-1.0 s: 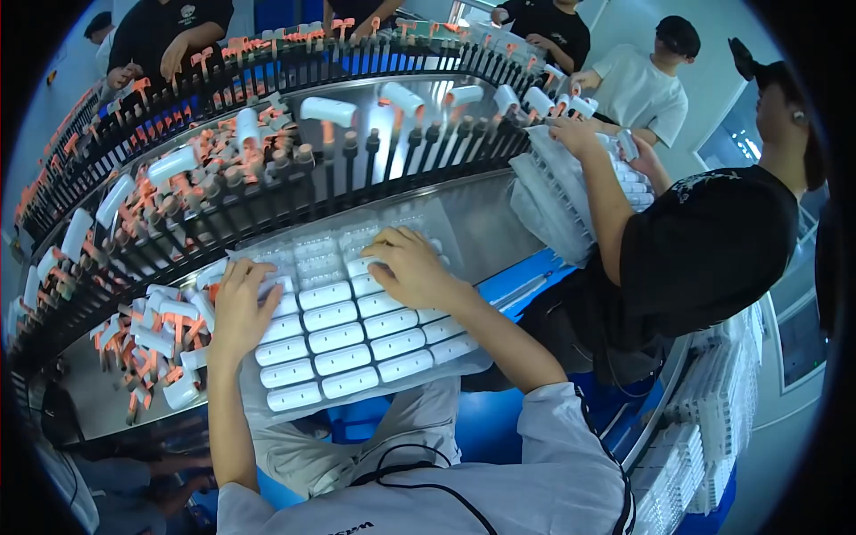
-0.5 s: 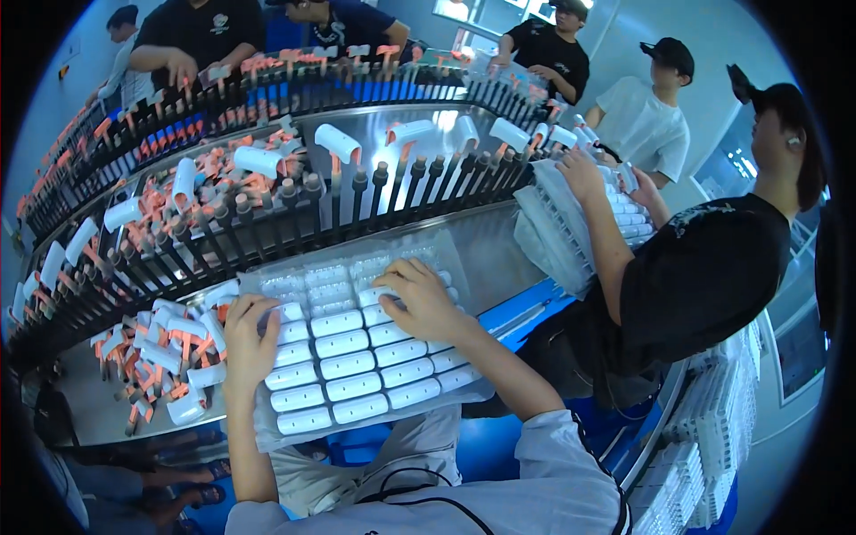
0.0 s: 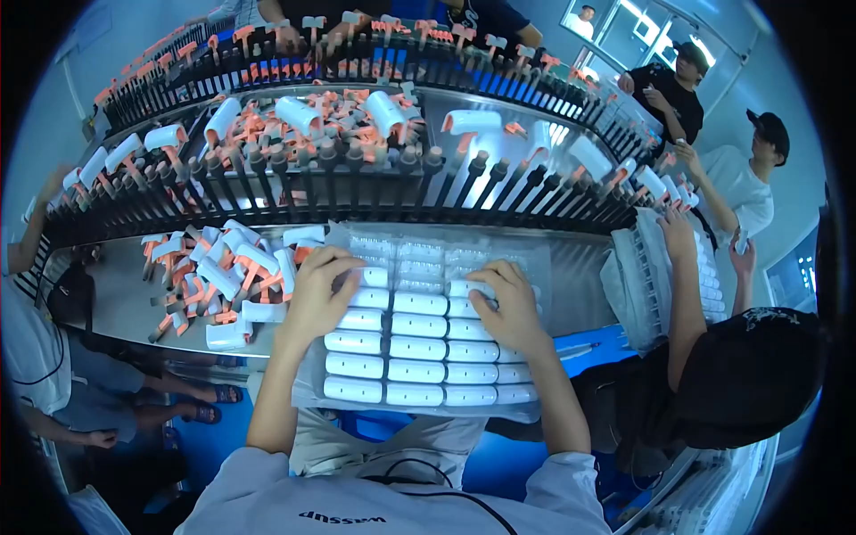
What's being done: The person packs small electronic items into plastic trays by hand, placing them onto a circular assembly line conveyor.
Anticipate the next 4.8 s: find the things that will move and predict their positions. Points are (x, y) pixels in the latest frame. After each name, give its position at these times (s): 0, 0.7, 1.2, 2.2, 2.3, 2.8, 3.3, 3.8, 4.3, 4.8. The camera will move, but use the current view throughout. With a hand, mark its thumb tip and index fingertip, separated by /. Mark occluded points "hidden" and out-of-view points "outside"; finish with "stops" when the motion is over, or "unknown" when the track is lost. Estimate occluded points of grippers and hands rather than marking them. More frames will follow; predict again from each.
white rounded plastic casing: (368, 277) (365, 275) (366, 274) (366, 273) (366, 274) (366, 274) (366, 274) (371, 270) (389, 239) (376, 270)
left hand: (355, 278)/(360, 269) (349, 268)/(352, 263) (348, 265)/(351, 262) (349, 268)/(352, 264) (348, 269)/(352, 264) (348, 269)/(352, 263) (351, 272)/(353, 264) (366, 274)/(364, 261) (381, 240)/(390, 227) (378, 285)/(385, 261)

